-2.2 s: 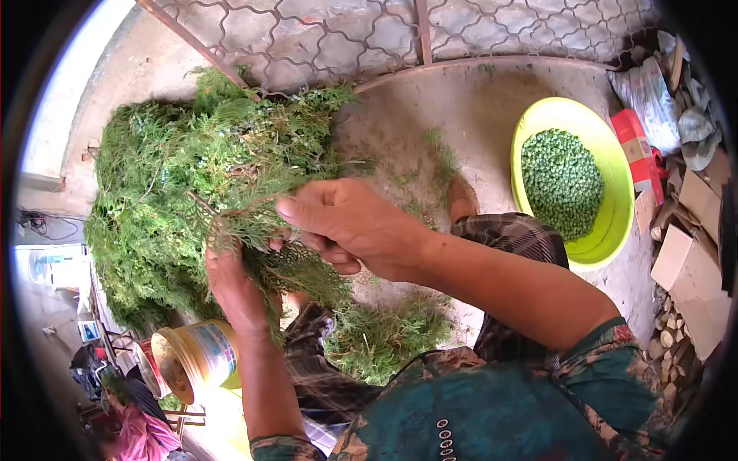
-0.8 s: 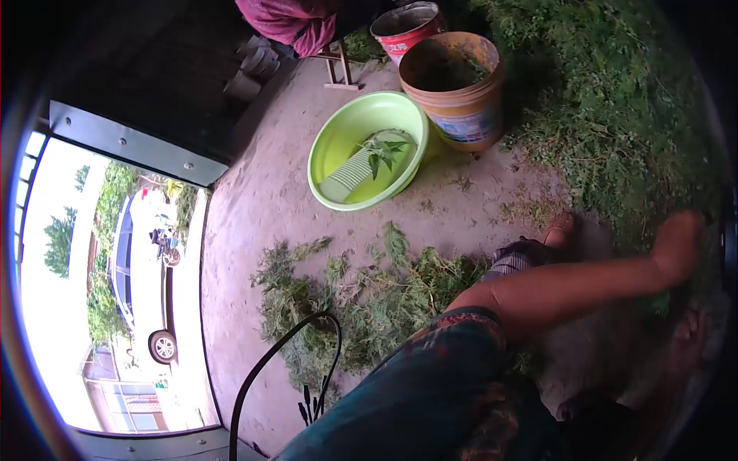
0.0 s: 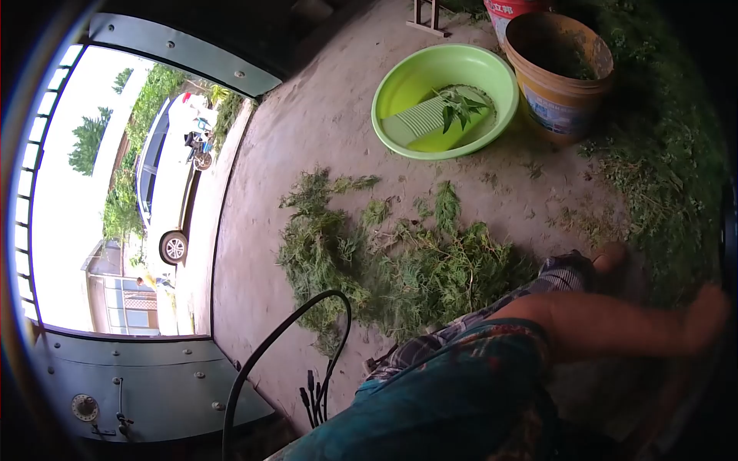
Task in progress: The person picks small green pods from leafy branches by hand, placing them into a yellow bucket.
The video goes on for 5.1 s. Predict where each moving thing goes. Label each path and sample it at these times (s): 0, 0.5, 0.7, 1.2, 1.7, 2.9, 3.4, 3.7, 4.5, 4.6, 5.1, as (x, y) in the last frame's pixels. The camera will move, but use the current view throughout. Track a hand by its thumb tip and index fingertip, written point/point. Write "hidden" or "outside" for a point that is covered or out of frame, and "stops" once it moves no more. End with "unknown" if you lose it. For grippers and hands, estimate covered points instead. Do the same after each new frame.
right hand: (685, 348)/(682, 347) (653, 318)/(648, 321) (645, 306)/(640, 307) (608, 251)/(601, 251) (614, 227)/(604, 222) unknown

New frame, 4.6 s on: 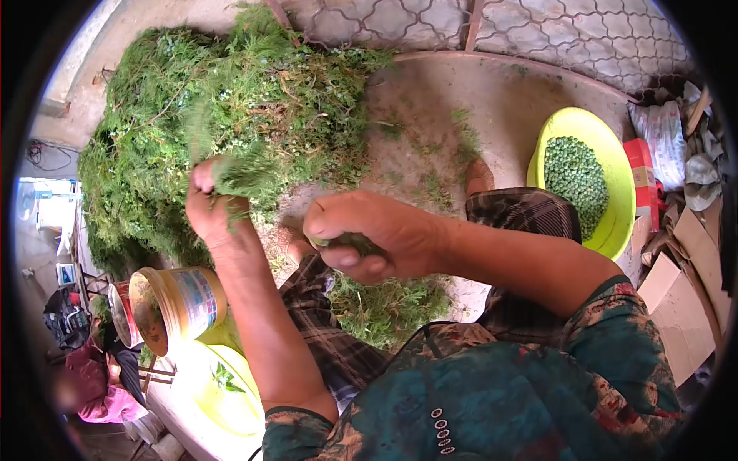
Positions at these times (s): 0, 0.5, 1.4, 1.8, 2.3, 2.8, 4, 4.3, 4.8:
leafy cypress branch with thin stem: (236, 171) (237, 163) (333, 204) hidden hidden hidden hidden hidden hidden
small cypress sprig with pods: hidden hidden hidden hidden hidden (353, 166) (316, 133) (313, 137) (331, 147)
handful of green pods: (349, 243) (359, 196) (601, 101) hidden hidden hidden hidden hidden hidden
left hand: (195, 164)/(195, 184) (190, 156)/(193, 142) (328, 178)/(331, 164) (358, 349)/(365, 350) (354, 191)/(354, 187) (355, 178)/(346, 166) (305, 153)/(298, 137) (326, 152)/(310, 133) (337, 168)/(321, 139)
right hand: (321, 227)/(317, 248) (356, 144)/(315, 179) (605, 63)/(600, 78) (604, 167)/(608, 150) (469, 159)/(464, 139) (481, 187)/(473, 166) (348, 136)/(345, 132) (345, 142)/(338, 137) (363, 143)/(357, 145)

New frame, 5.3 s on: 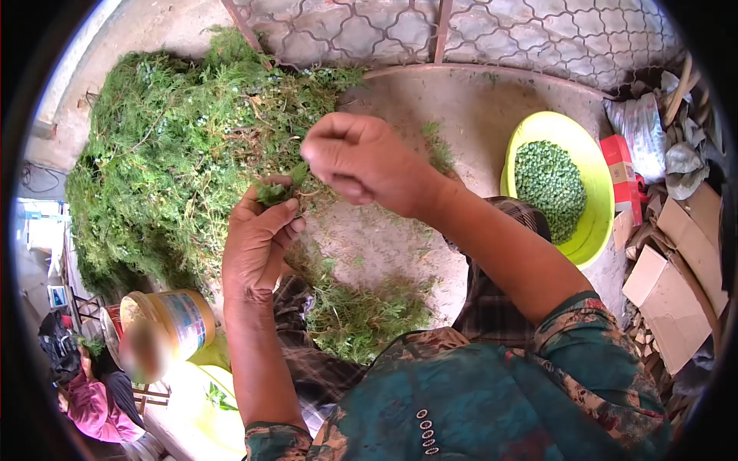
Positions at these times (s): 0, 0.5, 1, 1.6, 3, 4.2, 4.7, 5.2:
small cypress sprig with pods: (283, 187) (294, 186) (289, 153) hidden hidden (231, 207) (235, 205) (237, 195)
handful of green pods: hidden hidden hidden hidden hidden (268, 198) (269, 189) (269, 182)
left hand: (293, 201)/(288, 179) (292, 203)/(291, 176) (287, 177)/(285, 167) (296, 169)/(293, 166) (307, 154)/(300, 149) (211, 201)/(218, 194) (227, 199)/(236, 189) (233, 200)/(233, 194)
right hand: (319, 147)/(314, 161) (311, 192)/(298, 176) (308, 161)/(301, 159) (328, 153)/(320, 120) (281, 196)/(271, 181) (248, 167)/(244, 176) (245, 210)/(245, 205) (252, 196)/(252, 179)

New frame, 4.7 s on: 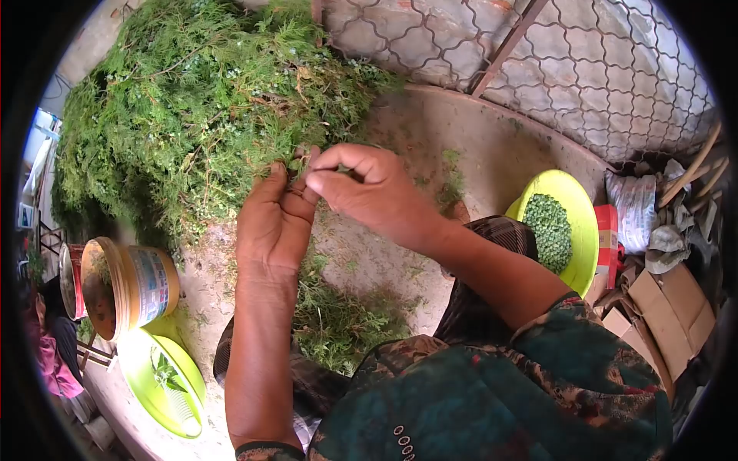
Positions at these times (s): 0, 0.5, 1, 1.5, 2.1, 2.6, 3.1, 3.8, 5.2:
small cypress sprig with pods: (291, 173) (299, 163) (313, 162) (350, 176) (375, 200) hidden hidden hidden hidden
tiny green cypress sprig: hidden hidden hidden hidden hidden hidden (316, 194) (461, 181) hidden
handful of green pods: (348, 170) (343, 162) (369, 184) hidden hidden (504, 165) (511, 174) hidden (503, 178)
left hand: (276, 164)/(285, 156) (293, 167)/(292, 161) (329, 163)/(326, 156) (364, 180)/(369, 179) (393, 200)/(395, 201) (357, 292)/(354, 292) (317, 204)/(309, 195) (454, 185)/(451, 189) (343, 209)/(337, 205)
right hand: (315, 184)/(312, 178) (319, 170)/(323, 151) (345, 149)/(327, 148) (372, 164)/(373, 155) (398, 189)/(393, 183) (505, 127)/(496, 146) (510, 146)/(499, 155) (459, 180)/(465, 164) (500, 147)/(494, 165)

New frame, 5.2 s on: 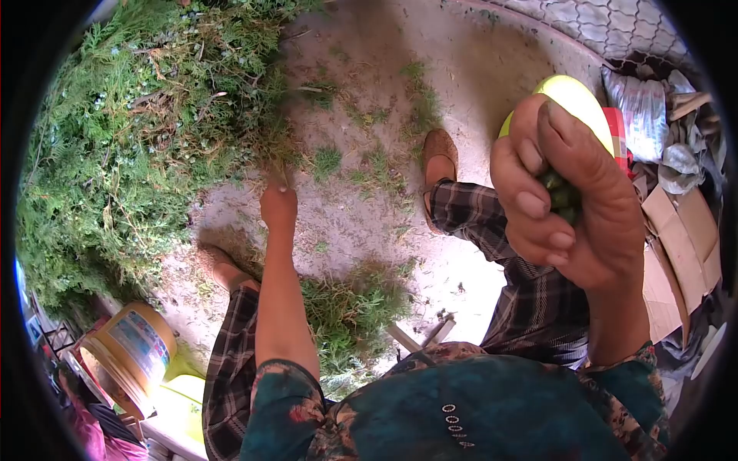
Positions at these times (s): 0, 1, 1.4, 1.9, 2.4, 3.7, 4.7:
small dry brown sprig: (280, 175) (372, 203) hidden hidden hidden hidden hidden
handful of green pods: (560, 194) (540, 201) (532, 204) (524, 219) (622, 157) hidden hidden
left hand: (287, 187)/(279, 183) (411, 191)/(426, 162) (280, 159)/(271, 145) (290, 175)/(286, 171) (302, 202)/(305, 196) (107, 103)/(109, 92) unknown
right hand: (549, 99)/(533, 149) (459, 210)/(428, 204) (529, 145)/(486, 152) (509, 169)/(470, 187) (627, 104)/(586, 101) (526, 178)/(530, 97) (151, 288)/(82, 158)

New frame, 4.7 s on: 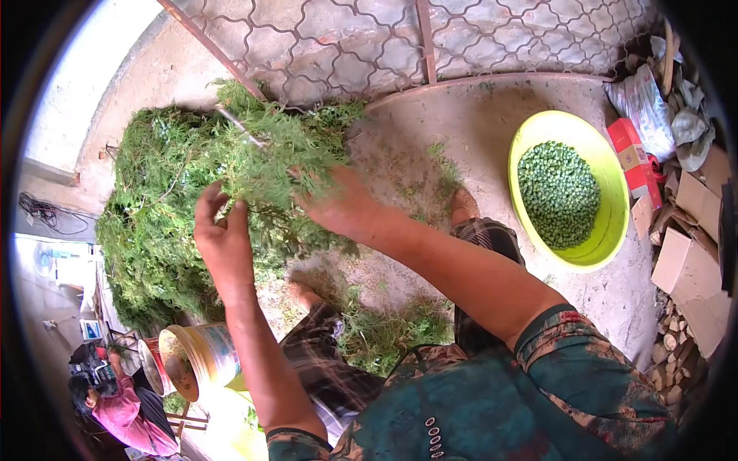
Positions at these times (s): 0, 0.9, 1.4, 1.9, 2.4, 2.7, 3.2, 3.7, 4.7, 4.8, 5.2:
large cypress branch with thick stem: (274, 167) (266, 227) (274, 234) (284, 245) (266, 243) (270, 236) (268, 231) (259, 231) (246, 249) (242, 250) (234, 249)
handful of green pods: hidden hidden hidden hidden hidden (297, 225) (308, 229) (309, 255) (314, 233) (314, 230) (317, 218)
left hand: (234, 194)/(225, 185) (216, 217)/(231, 202) (218, 220)/(234, 206) (213, 223)/(220, 221) (223, 227)/(235, 214) (260, 217)/(257, 199) (266, 202)/(263, 202) (246, 199)/(249, 210) (207, 224)/(220, 221) (205, 226)/(217, 221) (190, 228)/(200, 224)
right hand: (291, 203)/(286, 171) (282, 205)/(292, 199) (276, 237)/(282, 234) (319, 169)/(318, 174) (281, 257)/(287, 239) (290, 207)/(310, 221) (305, 209)/(306, 220) (289, 245)/(298, 257) (282, 279)/(279, 261) (270, 268)/(271, 247) (297, 195)/(302, 217)

